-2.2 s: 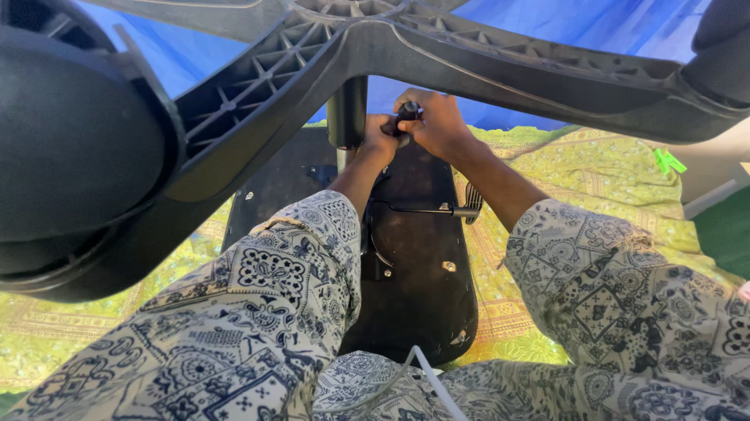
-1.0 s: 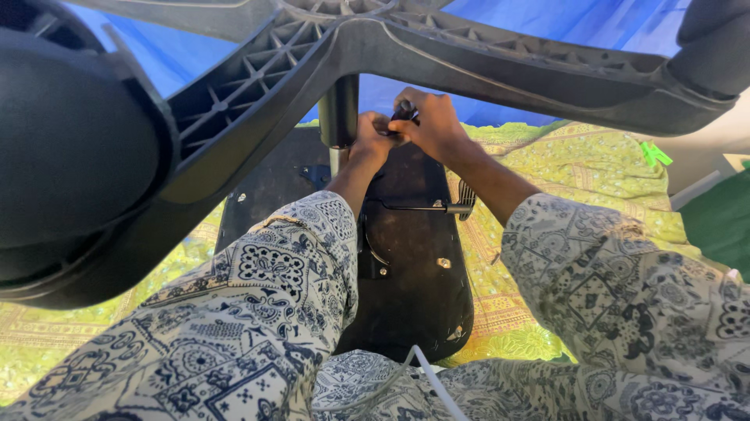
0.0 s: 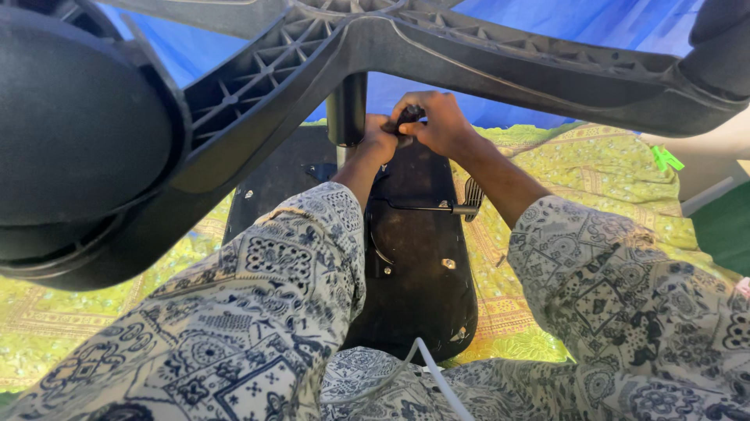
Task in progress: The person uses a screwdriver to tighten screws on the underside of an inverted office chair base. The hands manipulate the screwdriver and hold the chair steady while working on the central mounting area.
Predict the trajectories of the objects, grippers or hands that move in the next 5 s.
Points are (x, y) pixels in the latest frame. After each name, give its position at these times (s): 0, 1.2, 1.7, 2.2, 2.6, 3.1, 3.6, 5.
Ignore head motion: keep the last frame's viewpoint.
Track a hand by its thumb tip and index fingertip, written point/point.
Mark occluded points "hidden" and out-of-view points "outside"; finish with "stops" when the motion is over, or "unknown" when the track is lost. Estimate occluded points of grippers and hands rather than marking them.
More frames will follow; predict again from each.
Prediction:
left hand: (404, 141)/(404, 130) (409, 142)/(405, 130) (407, 136)/(395, 122) (404, 132)/(399, 129) (404, 129)/(402, 127) (400, 121)/(400, 120) (407, 139)/(403, 127) (389, 122)/(397, 122)
right hand: (401, 131)/(396, 115) (401, 126)/(405, 105) (407, 122)/(403, 100) (400, 129)/(412, 99) (395, 129)/(414, 110) (392, 128)/(403, 108) (400, 127)/(402, 106) (390, 133)/(404, 111)

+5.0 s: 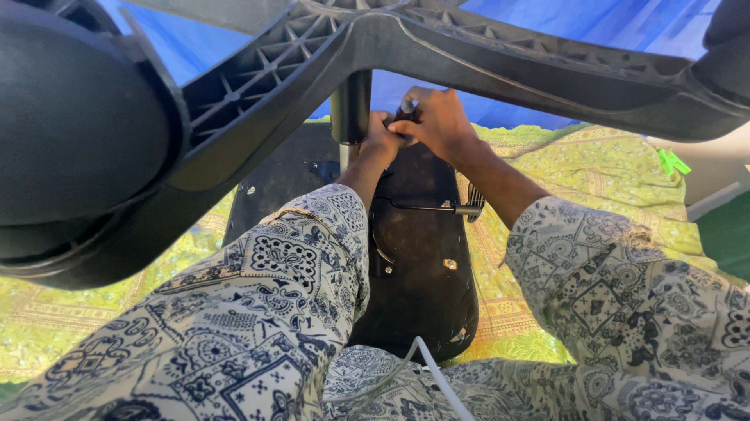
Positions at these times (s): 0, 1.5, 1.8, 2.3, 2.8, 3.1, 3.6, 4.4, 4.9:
left hand: (395, 122)/(402, 121) (406, 129)/(401, 124) (402, 126)/(396, 122) (408, 136)/(399, 120) (403, 132)/(389, 113) (404, 132)/(396, 113) (408, 140)/(398, 120) (408, 146)/(402, 138) (411, 146)/(403, 135)
right hand: (396, 131)/(411, 110) (405, 131)/(412, 109) (401, 130)/(409, 96) (397, 133)/(416, 112) (397, 129)/(408, 110) (403, 128)/(401, 105) (399, 132)/(395, 110) (396, 134)/(410, 117) (399, 134)/(405, 114)

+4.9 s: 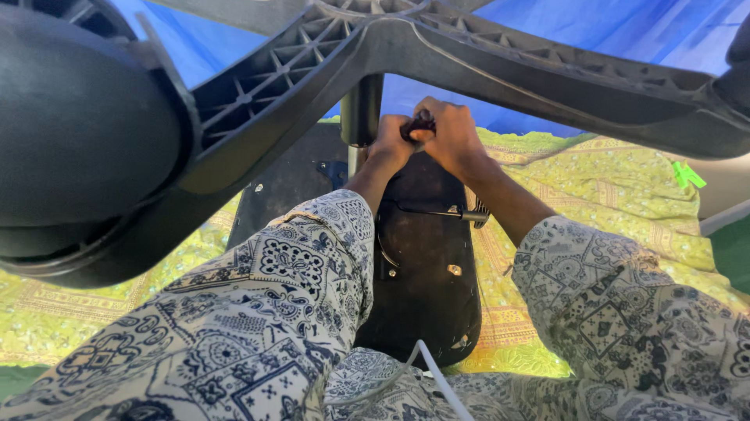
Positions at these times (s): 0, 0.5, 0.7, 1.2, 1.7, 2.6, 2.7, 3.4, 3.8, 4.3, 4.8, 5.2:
left hand: (422, 147)/(414, 135) (421, 150)/(406, 131) (423, 144)/(413, 124) (423, 140)/(419, 127) (421, 142)/(420, 131) (416, 135)/(413, 127) (417, 135)/(413, 126) (419, 142)/(414, 135) (413, 132)/(406, 124) (420, 139)/(415, 130) stops
right hand: (412, 135)/(419, 115) (416, 140)/(415, 123) (414, 134)/(420, 117) (414, 129)/(423, 110) (408, 130)/(418, 112) (409, 132)/(409, 98) (411, 131)/(412, 109) (415, 133)/(424, 112) (419, 135)/(420, 116) (414, 135)/(430, 121) (413, 136)/(422, 119) (413, 139)/(427, 110)

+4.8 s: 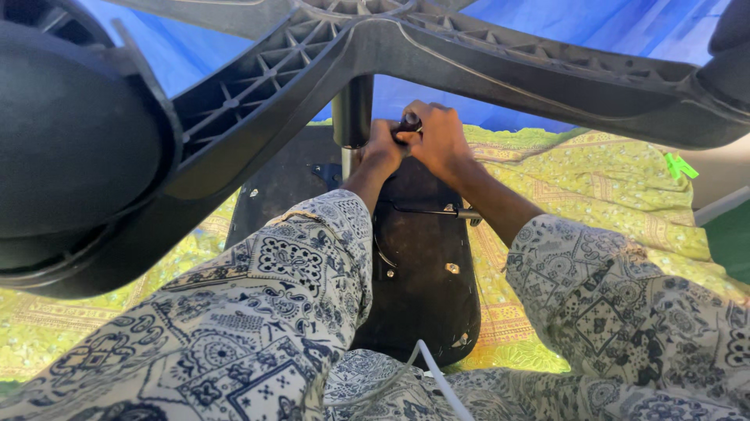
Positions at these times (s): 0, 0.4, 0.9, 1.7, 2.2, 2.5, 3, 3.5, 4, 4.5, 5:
dark-handled screwdriver: (408, 123) (408, 123) (412, 128) (411, 121) (408, 123) (411, 126) (431, 118) (416, 104) (405, 113) (403, 112) (413, 108)
left hand: (410, 146)/(393, 126) (409, 140)/(392, 127) (414, 144)/(398, 121) (411, 138)/(398, 123) (410, 139)/(402, 131) (412, 141)/(401, 125) (423, 141)/(420, 127) (412, 119)/(403, 108) (395, 105)/(401, 108) (410, 125)/(398, 118) (411, 128)/(403, 121)
right hand: (401, 136)/(409, 118) (401, 138)/(414, 109) (393, 136)/(414, 126) (398, 134)/(418, 123) (400, 135)/(416, 121) (401, 139)/(414, 109) (420, 132)/(432, 117) (416, 116)/(414, 95) (404, 125)/(398, 103) (401, 127)/(409, 105) (400, 121)/(417, 107)

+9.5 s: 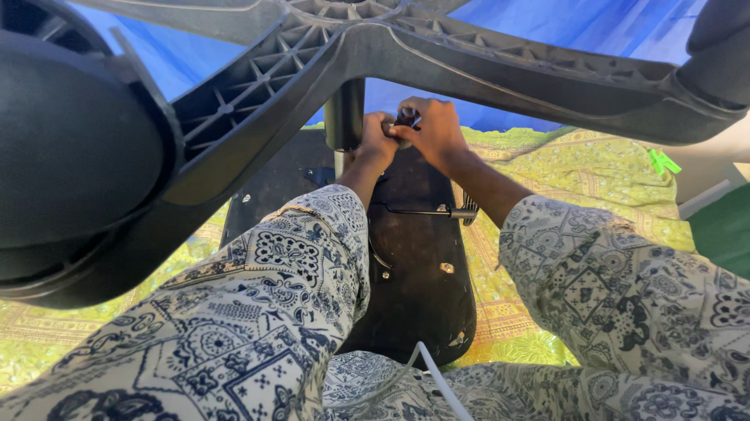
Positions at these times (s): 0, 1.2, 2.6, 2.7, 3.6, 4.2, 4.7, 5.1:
left hand: (406, 144)/(391, 121) (403, 131)/(392, 117) (406, 144)/(393, 121) (407, 137)/(391, 114) (406, 140)/(394, 123) (391, 115)/(395, 115) (400, 116)/(406, 119) (413, 137)/(393, 114)

